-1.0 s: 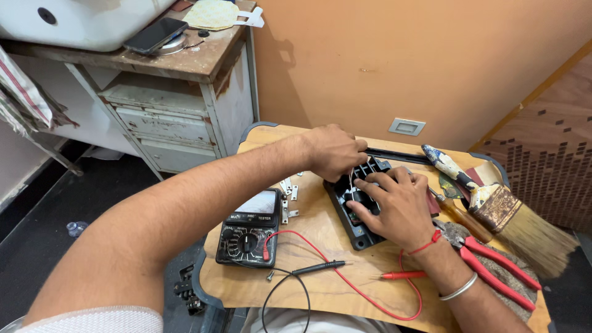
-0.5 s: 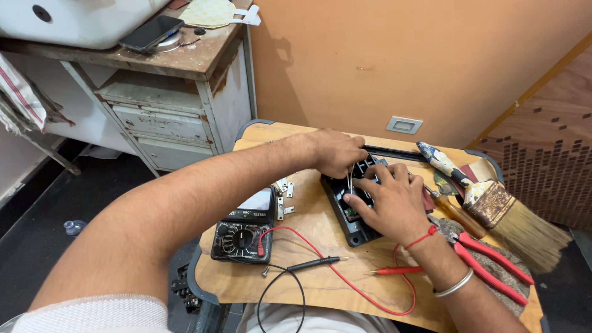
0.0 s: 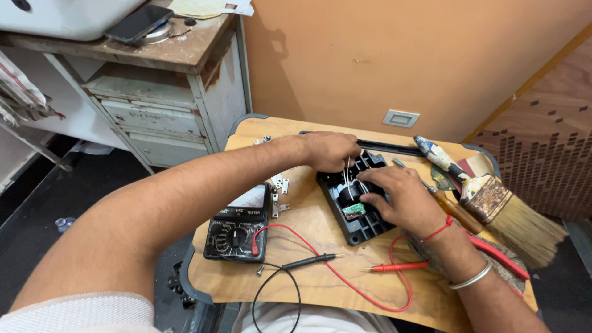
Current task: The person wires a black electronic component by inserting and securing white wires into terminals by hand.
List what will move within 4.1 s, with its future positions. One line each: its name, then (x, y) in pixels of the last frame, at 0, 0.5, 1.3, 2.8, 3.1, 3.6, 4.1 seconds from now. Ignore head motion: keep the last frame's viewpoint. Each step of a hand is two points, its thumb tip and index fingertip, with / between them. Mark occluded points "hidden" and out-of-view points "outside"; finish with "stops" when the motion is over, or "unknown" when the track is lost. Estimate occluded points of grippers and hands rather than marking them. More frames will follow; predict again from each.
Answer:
left hand: (350, 165)/(350, 160) (349, 168)/(351, 162) (346, 178)/(352, 161) (350, 172)/(353, 159) (349, 166)/(350, 157) (345, 167)/(343, 161) (327, 180)/(332, 168)
right hand: (364, 198)/(361, 178) (366, 196)/(366, 178) (363, 195)/(366, 180) (366, 186)/(366, 183) (359, 216)/(367, 199) (358, 225)/(367, 208) (350, 224)/(361, 211)

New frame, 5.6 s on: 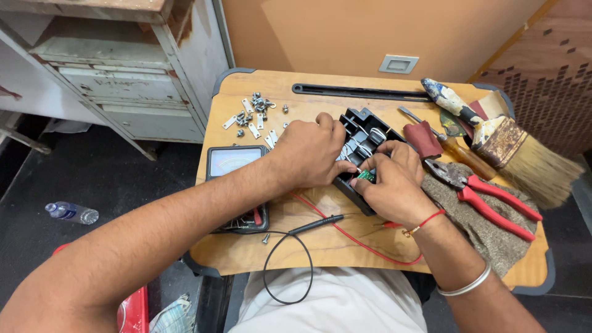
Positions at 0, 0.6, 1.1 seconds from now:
left hand: (354, 172)/(326, 134) (317, 138)/(323, 134) (321, 132)/(328, 129)
right hand: (353, 185)/(365, 173) (456, 183)/(455, 162) (495, 223)/(501, 187)

